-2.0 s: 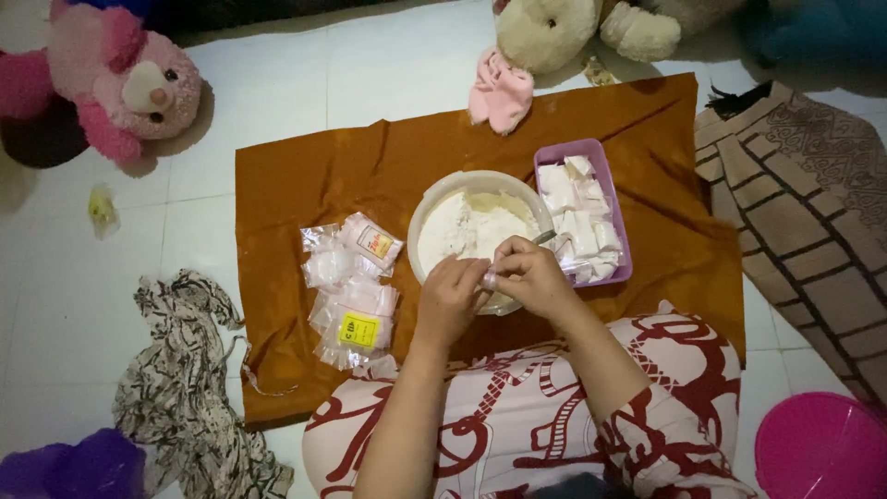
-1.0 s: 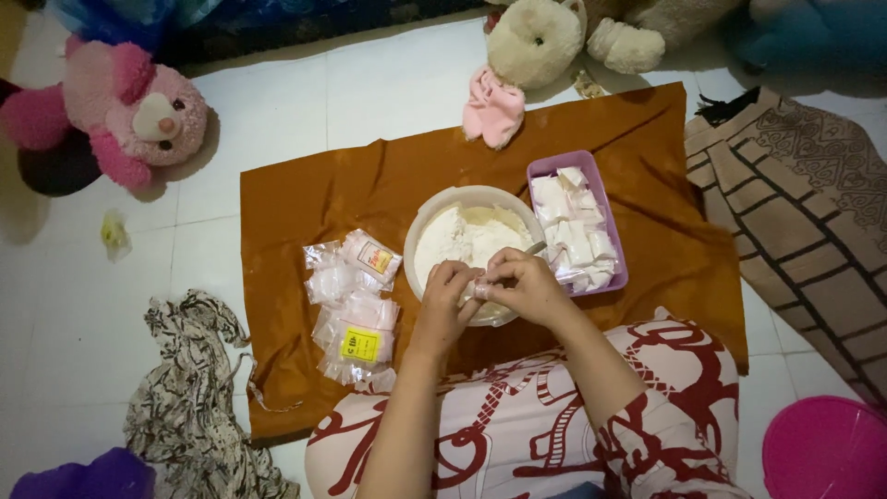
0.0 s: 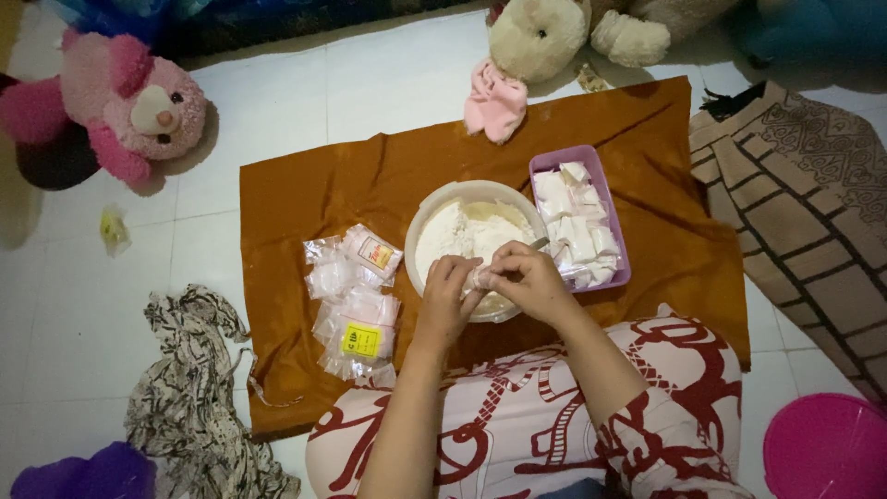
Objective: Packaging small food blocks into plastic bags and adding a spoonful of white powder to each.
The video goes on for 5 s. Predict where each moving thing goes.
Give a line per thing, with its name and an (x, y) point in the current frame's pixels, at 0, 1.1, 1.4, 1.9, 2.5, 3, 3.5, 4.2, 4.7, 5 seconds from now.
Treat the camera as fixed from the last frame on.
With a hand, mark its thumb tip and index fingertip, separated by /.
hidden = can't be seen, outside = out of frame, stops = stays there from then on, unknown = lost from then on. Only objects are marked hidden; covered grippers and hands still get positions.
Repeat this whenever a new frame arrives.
small clear plastic bag: (477, 279) (478, 281) (480, 281) (483, 284) (478, 277) (416, 260) (438, 266) (464, 270) stops
metal spoon: (538, 244) (538, 244) (538, 244) (538, 244) (538, 244) (538, 244) (526, 251) (538, 244) (548, 238) (558, 238)
left hand: (486, 287)/(480, 263) (490, 292)/(482, 263) (492, 286)/(488, 265) (489, 289)/(484, 266) (486, 283)/(477, 261) (430, 258)/(418, 243) (455, 270)/(440, 249) (485, 277)/(466, 253) stops
right hand: (485, 281)/(487, 273) (485, 285)/(484, 274) (484, 289)/(486, 281) (486, 286)/(487, 277) (486, 277)/(485, 268) (552, 242)/(581, 207) (518, 252)/(515, 250) (563, 228)/(555, 235) (589, 218)/(574, 225) (601, 216)/(586, 224)

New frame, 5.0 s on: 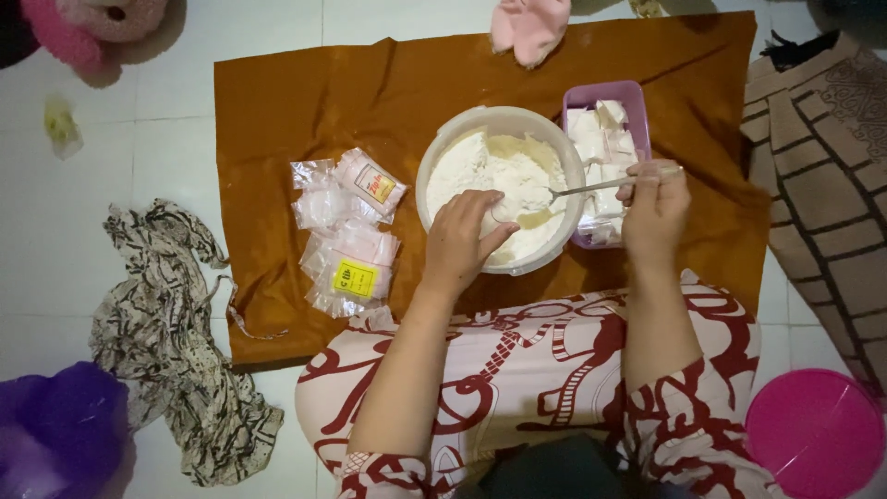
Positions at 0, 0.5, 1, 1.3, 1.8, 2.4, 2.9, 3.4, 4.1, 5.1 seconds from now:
small clear plastic bag: (495, 213) (502, 214) (500, 214) (498, 215) (491, 212) (482, 210) (457, 192) (454, 199) (460, 200) (450, 197)
metal spoon: (595, 187) (610, 175) (578, 180) (547, 201) (519, 234) (516, 235) (555, 169) (540, 190) (552, 176) (552, 176)
left hand: (513, 225)/(498, 197) (519, 228)/(503, 197) (521, 227)/(503, 198) (518, 225)/(503, 195) (520, 224)/(495, 192) (515, 217)/(491, 198) (472, 187)/(464, 173) (493, 208)/(456, 174) (495, 201)/(470, 182) (483, 193)/(459, 179)
right hand: (652, 166)/(633, 174) (672, 136)/(646, 153) (630, 140)/(606, 163) (572, 183)/(558, 192) (529, 253)/(520, 240) (536, 263)/(524, 245) (574, 170)/(567, 168) (542, 187)/(540, 186) (518, 243)/(510, 229) (520, 252)/(511, 229)

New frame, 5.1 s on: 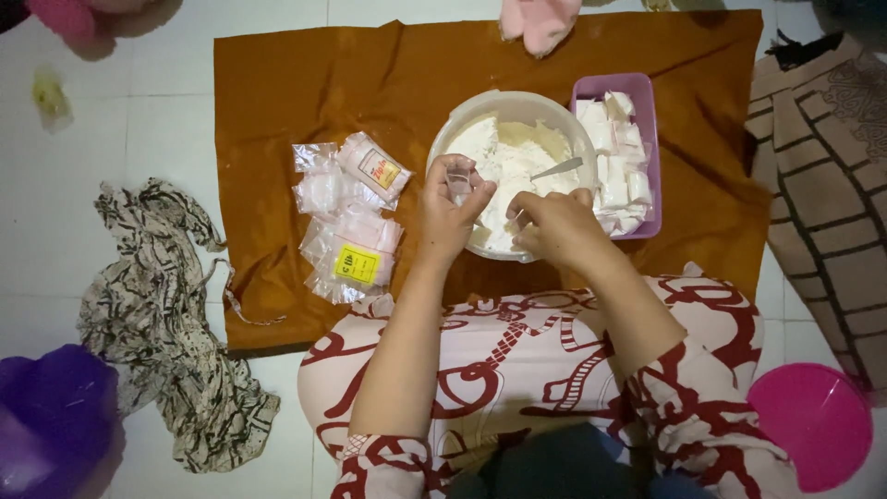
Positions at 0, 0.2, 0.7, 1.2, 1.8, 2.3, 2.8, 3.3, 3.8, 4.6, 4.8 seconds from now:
small clear plastic bag: (460, 184) (460, 184) (459, 182) (458, 184) (459, 184) (466, 187) (491, 199) (506, 177) (507, 198) stops
left hand: (494, 181)/(469, 166) (494, 181)/(468, 166) (491, 177)/(465, 163) (490, 180)/(465, 165) (488, 180)/(471, 166) (497, 185)/(468, 169) (514, 212)/(494, 181) (516, 204)/(481, 156) (522, 217)/(505, 168) (523, 206)/(509, 184) (524, 218)/(509, 186)
right hand: (526, 243)/(517, 220) (522, 240)/(514, 217) (529, 231)/(520, 205) (520, 238)/(508, 211) (609, 283)/(601, 256) (591, 241)/(596, 193) (503, 216)/(503, 208) (537, 179)/(538, 182) (517, 201)/(518, 200) (530, 187)/(514, 200) (531, 189)/(520, 209)

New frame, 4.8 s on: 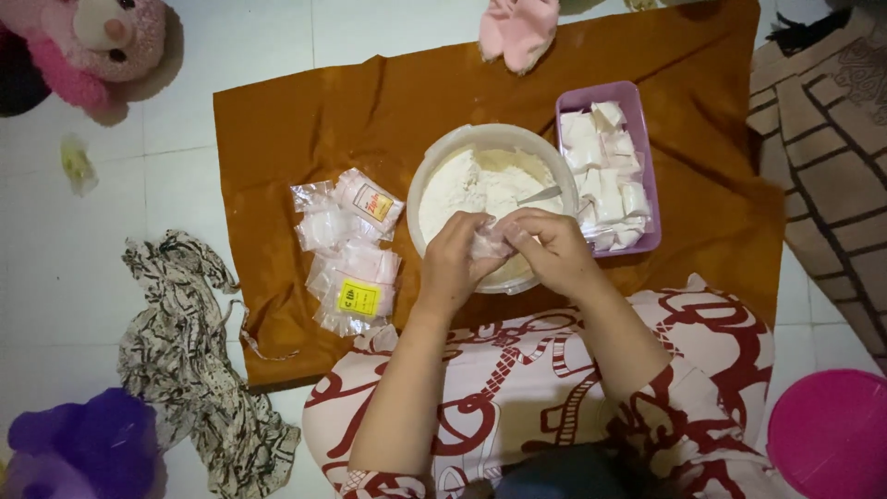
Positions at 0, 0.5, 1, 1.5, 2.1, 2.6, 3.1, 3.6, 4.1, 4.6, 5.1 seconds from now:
small clear plastic bag: (488, 241) (493, 244) (494, 250) (496, 244) (485, 239) (444, 225) (450, 225) (456, 230) (462, 233) (478, 239) (482, 241)
metal spoon: (542, 195) (542, 195) (542, 195) (542, 195) (542, 195) (539, 220) (546, 213) (580, 197) (584, 196) (598, 197) (559, 200)
left hand: (508, 253)/(488, 223) (516, 261)/(494, 226) (508, 266)/(498, 231) (508, 258)/(497, 230) (511, 256)/(490, 224) (466, 228)/(453, 206) (474, 226)/(457, 207) (480, 231)/(460, 211) (486, 238)/(462, 216) (503, 252)/(477, 223) (508, 254)/(479, 223)
right hand: (508, 227)/(499, 247) (514, 249)/(495, 244) (502, 256)/(499, 241) (506, 247)/(500, 239) (515, 234)/(515, 232) (517, 217)/(519, 212) (556, 190)/(550, 206) (636, 165)/(609, 180) (651, 168)/(628, 184) (692, 156)/(652, 180) (626, 143)/(600, 166)

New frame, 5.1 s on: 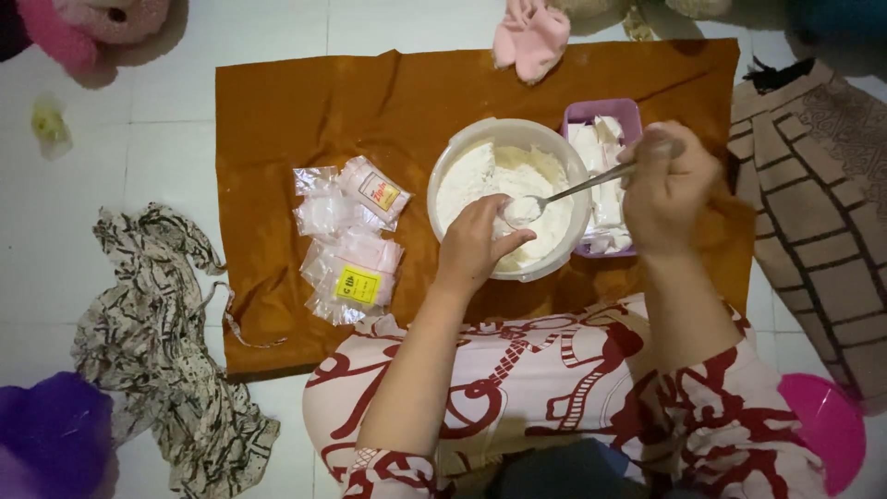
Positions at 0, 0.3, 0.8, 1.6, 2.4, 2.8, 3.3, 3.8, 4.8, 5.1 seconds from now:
small clear plastic bag: (506, 222) (501, 217) (488, 212) (480, 214) (452, 210) (486, 219) (486, 218) (472, 220) (481, 221) (480, 218)
metal spoon: (589, 183) (540, 202) (509, 227) (544, 211) (545, 217) (544, 215) (545, 215) (544, 216) (544, 216) (552, 213)
left hand: (531, 235)/(505, 204) (529, 232)/(504, 203) (526, 220)/(496, 196) (516, 220)/(480, 201) (472, 210)/(460, 190) (522, 230)/(480, 204) (518, 229)/(488, 203) (507, 224)/(492, 205) (513, 232)/(496, 212) (514, 229)/(496, 209)
right hand: (666, 127)/(634, 151) (535, 180)/(545, 189) (517, 236)/(511, 232) (550, 204)/(549, 206) (547, 208)/(546, 213) stops

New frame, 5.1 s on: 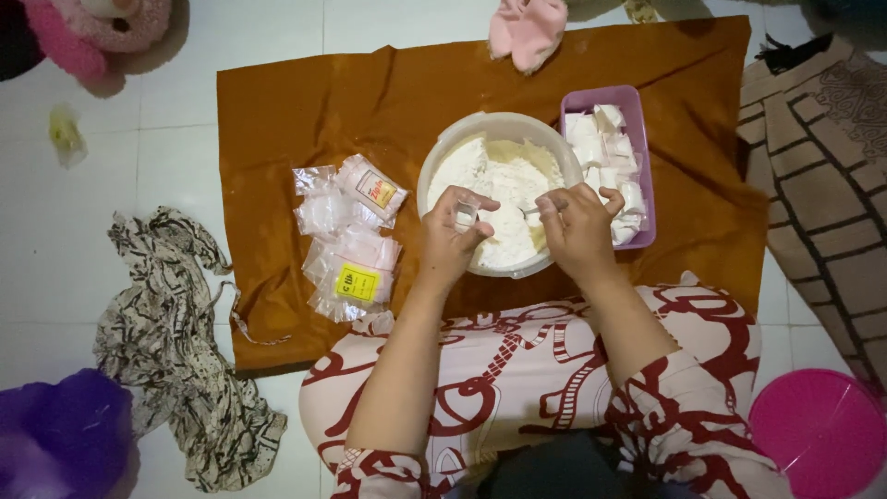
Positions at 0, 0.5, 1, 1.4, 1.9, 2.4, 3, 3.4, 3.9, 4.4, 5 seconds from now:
small clear plastic bag: (466, 216) (453, 212) (459, 214) (461, 215) (477, 221) (490, 224) (490, 219) (467, 212) (438, 206) stops
metal spoon: (545, 208) (557, 203) (588, 196) (587, 195) (595, 195) (604, 183) (508, 229) (554, 215) (533, 215) (571, 195) (578, 193)
left hand: (497, 227)/(484, 206) (477, 218)/(469, 202) (491, 221)/(476, 206) (498, 223)/(477, 209) (515, 233)/(485, 209) (525, 241)/(489, 211) (526, 234)/(491, 209) (504, 212)/(480, 205) (463, 211)/(461, 196) stops
right hand: (541, 200)/(541, 209) (580, 186)/(567, 197) (631, 177)/(608, 187) (630, 176)/(609, 189) (639, 176)/(618, 186) (664, 149)/(633, 166) (511, 226)/(509, 226) (605, 261)/(589, 246) (527, 204)/(529, 217) (606, 177)/(585, 190) (619, 176)/(595, 187)

